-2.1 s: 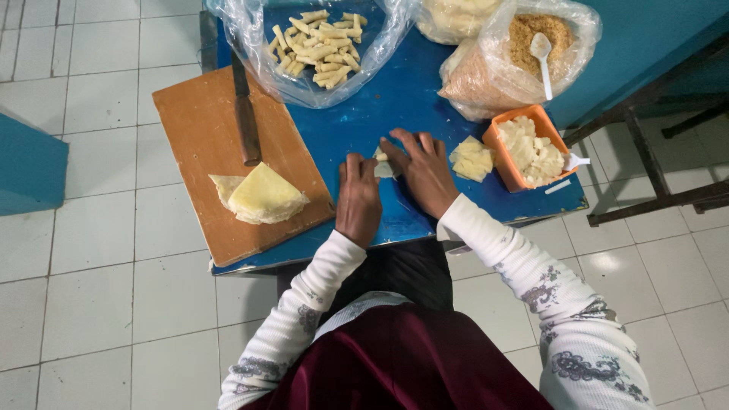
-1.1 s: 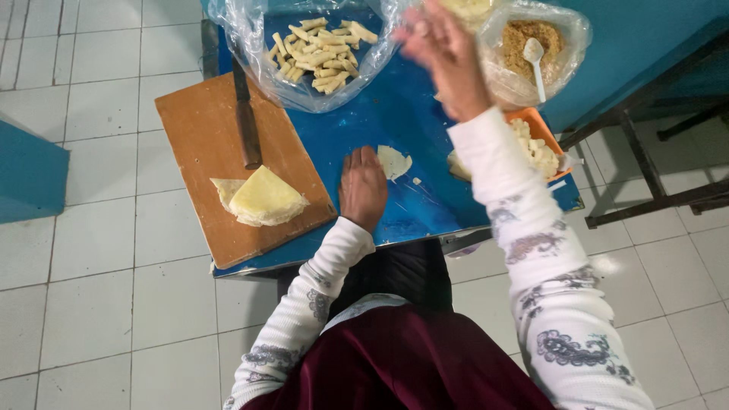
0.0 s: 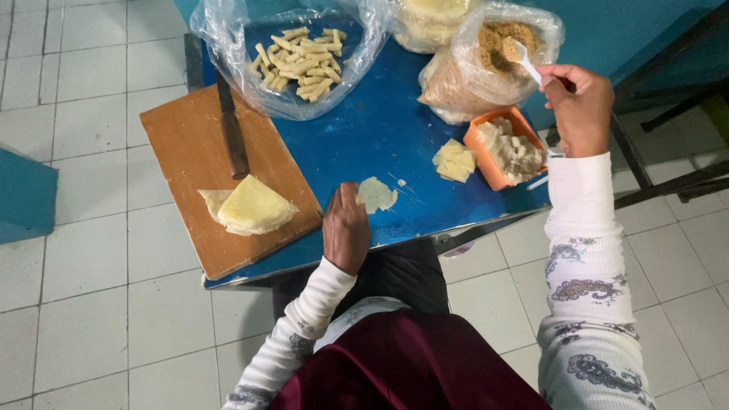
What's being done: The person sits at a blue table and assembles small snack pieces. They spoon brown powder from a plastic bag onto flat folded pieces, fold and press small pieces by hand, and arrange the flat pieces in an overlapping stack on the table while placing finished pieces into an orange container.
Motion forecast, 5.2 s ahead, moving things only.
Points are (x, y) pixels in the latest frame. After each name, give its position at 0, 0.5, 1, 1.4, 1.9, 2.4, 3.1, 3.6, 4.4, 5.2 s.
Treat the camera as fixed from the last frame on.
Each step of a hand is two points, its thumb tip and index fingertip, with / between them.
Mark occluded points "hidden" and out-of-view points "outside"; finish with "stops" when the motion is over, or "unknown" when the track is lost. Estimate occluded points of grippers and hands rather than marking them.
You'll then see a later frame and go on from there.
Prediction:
white plastic spoon: (529, 65) (522, 69) (393, 196) (389, 198) (517, 63) (506, 68) stops
left hand: (357, 206)/(354, 185) (356, 210)/(349, 183) (356, 209)/(345, 181) (359, 206)/(348, 177) (372, 216)/(360, 184) (369, 216)/(366, 192) (364, 206)/(371, 195) (364, 191)/(366, 192) (371, 214)/(369, 209) (364, 213)/(368, 202)
right hand: (541, 75)/(536, 64) (539, 88)/(536, 77) (415, 198)/(408, 192) (418, 203)/(407, 196) (540, 79)/(533, 71) (398, 202)/(401, 190) (381, 211)/(379, 191) (379, 191)/(381, 187) (381, 218)/(383, 210) (393, 220)/(377, 196)

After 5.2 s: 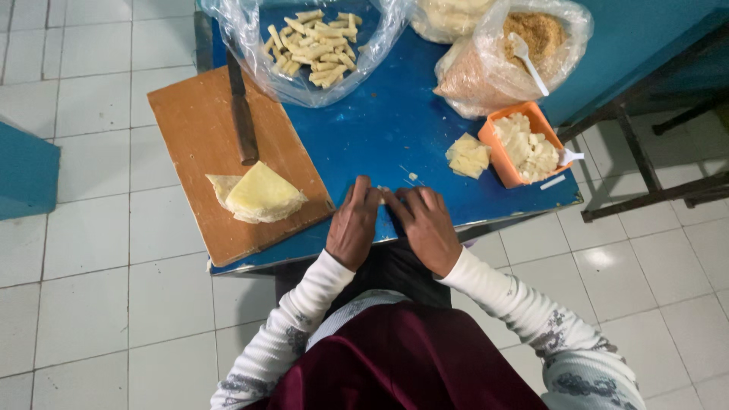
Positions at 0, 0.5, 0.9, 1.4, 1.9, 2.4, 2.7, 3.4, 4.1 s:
pastry wrapper with filling: (382, 195) (378, 182) (362, 36) hidden hidden hidden hidden hidden hidden
small stack of triangular wrappers: (264, 188) (264, 188) (264, 188) (262, 186) (332, 169) (372, 179) (372, 184) (371, 187) (369, 189)
left hand: (372, 205)/(375, 194) (285, 215)/(287, 202) (231, 213)/(221, 195) (268, 221)/(264, 207) (339, 195)/(321, 179) (369, 191)/(365, 188) (376, 188)/(364, 190) (374, 191)/(367, 192) (371, 192)/(364, 193)
right hand: (400, 214)/(386, 188) (399, 187)/(367, 152) (353, 89)/(367, 39) (274, 185)/(278, 179) (353, 183)/(355, 175) (384, 183)/(386, 178) (387, 186)/(384, 188) (387, 191)/(384, 195) (385, 190)/(384, 194)

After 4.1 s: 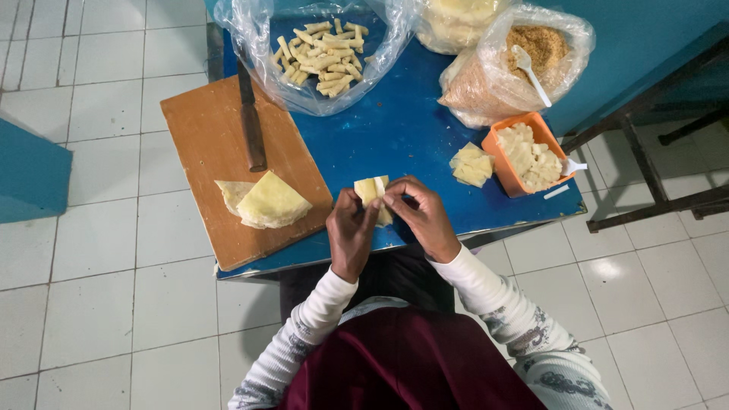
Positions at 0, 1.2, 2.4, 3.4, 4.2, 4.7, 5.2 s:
small stack of triangular wrappers: (374, 196) (373, 194) (372, 206) (381, 202) (367, 210) (365, 208) (368, 198)
thin triangular wrapper: hidden hidden hidden hidden (430, 139) (394, 170) (397, 169)
left hand: (376, 199)/(368, 200) (372, 199)/(369, 194) (360, 208)/(362, 197) (380, 204)/(377, 199) (358, 210)/(355, 203) (359, 210)/(355, 200) (347, 201)/(365, 196)
right hand: (389, 198)/(389, 201) (382, 203)/(384, 197) (398, 179)/(398, 174) (395, 197)/(394, 202) (433, 142)/(431, 138) (398, 187)/(394, 179) (381, 213)/(383, 202)

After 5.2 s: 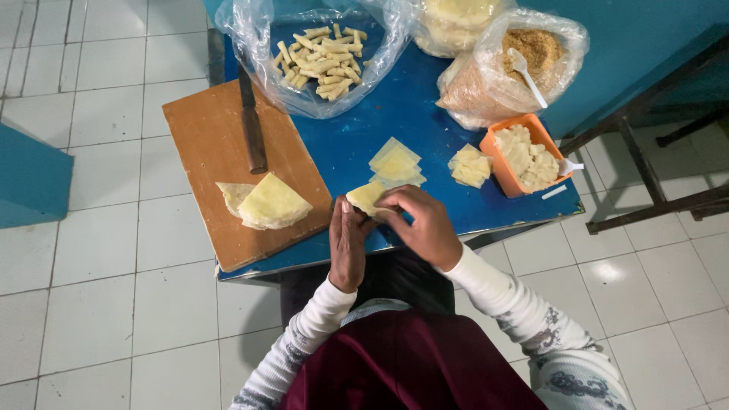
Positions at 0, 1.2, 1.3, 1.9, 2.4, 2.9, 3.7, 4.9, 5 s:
small stack of triangular wrappers: (368, 199) (376, 207) (377, 208) (361, 218) (366, 212) (373, 210) (380, 216) (383, 208) (384, 206)
left hand: (347, 203)/(365, 198) (379, 212)/(371, 208) (377, 212)/(369, 208) (350, 217)/(349, 204) (346, 215)/(354, 204) (373, 218)/(367, 212) (375, 220)/(370, 217) (369, 209)/(372, 202) (367, 206)/(373, 200)
right hand: (381, 214)/(383, 204) (391, 212)/(390, 210) (388, 214)/(393, 211) (405, 180)/(401, 175) (393, 205)/(393, 193) (386, 217)/(381, 216) (392, 210)/(392, 212) (402, 230)/(399, 216) (398, 237)/(399, 220)

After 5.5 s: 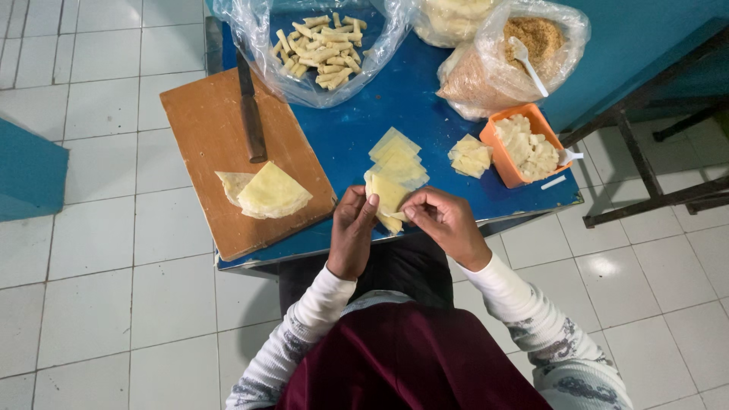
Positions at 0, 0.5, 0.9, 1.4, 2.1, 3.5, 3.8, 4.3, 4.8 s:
small stack of triangular wrappers: (386, 198) (387, 197) (389, 199) (385, 212) (360, 215) (361, 202) (347, 199) (366, 195) (378, 199)
thin triangular wrapper: hidden hidden hidden (401, 215) (425, 166) (401, 177) stops
thin triangular wrapper: hidden hidden hidden hidden hidden (431, 168) (392, 187) (398, 191) (398, 191)
left hand: (375, 197)/(378, 192) (396, 215)/(382, 192) (401, 224)/(386, 193) (390, 217)/(382, 200) (357, 220)/(353, 191) (339, 204)/(343, 203) (324, 204)/(330, 203) (347, 200)/(352, 197) (381, 207)/(374, 201)
right hand: (407, 211)/(404, 212) (403, 215)/(401, 214) (406, 216)/(402, 222) (414, 206)/(406, 205) (431, 165)/(428, 162) (433, 164)/(432, 163) (402, 202)/(400, 197) (392, 207)/(392, 193) (392, 203)/(388, 205)

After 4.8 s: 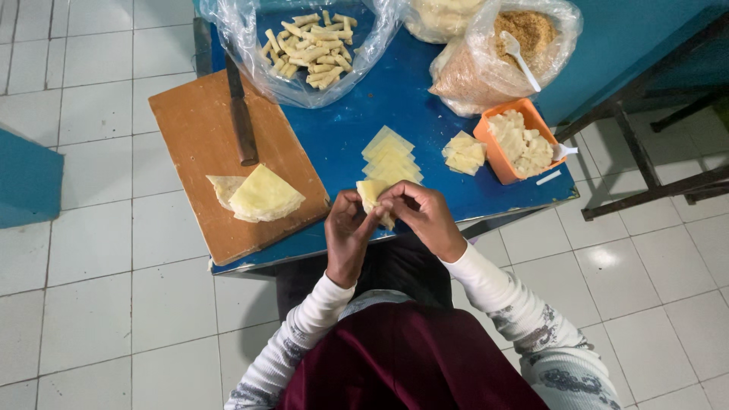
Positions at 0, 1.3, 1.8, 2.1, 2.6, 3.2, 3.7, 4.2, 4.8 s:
small stack of triangular wrappers: (374, 198) (377, 198) (377, 202) (353, 212) (263, 188) stops
thin triangular wrapper: hidden hidden hidden (416, 194) (389, 200) (400, 210) stops
left hand: (376, 207)/(370, 200) (367, 197)/(369, 191) (382, 212)/(373, 200) (346, 212)/(339, 200) (258, 190)/(235, 165) (341, 212)/(341, 193) (377, 224)/(378, 208) (388, 227)/(382, 193) (395, 230)/(379, 192)
right hand: (387, 202)/(383, 204) (392, 202)/(387, 205) (391, 204)/(390, 198) (422, 180)/(418, 181) (401, 211)/(395, 200) (476, 169)/(496, 144) (489, 152)/(502, 146) (429, 194)/(404, 182) (423, 197)/(394, 179)

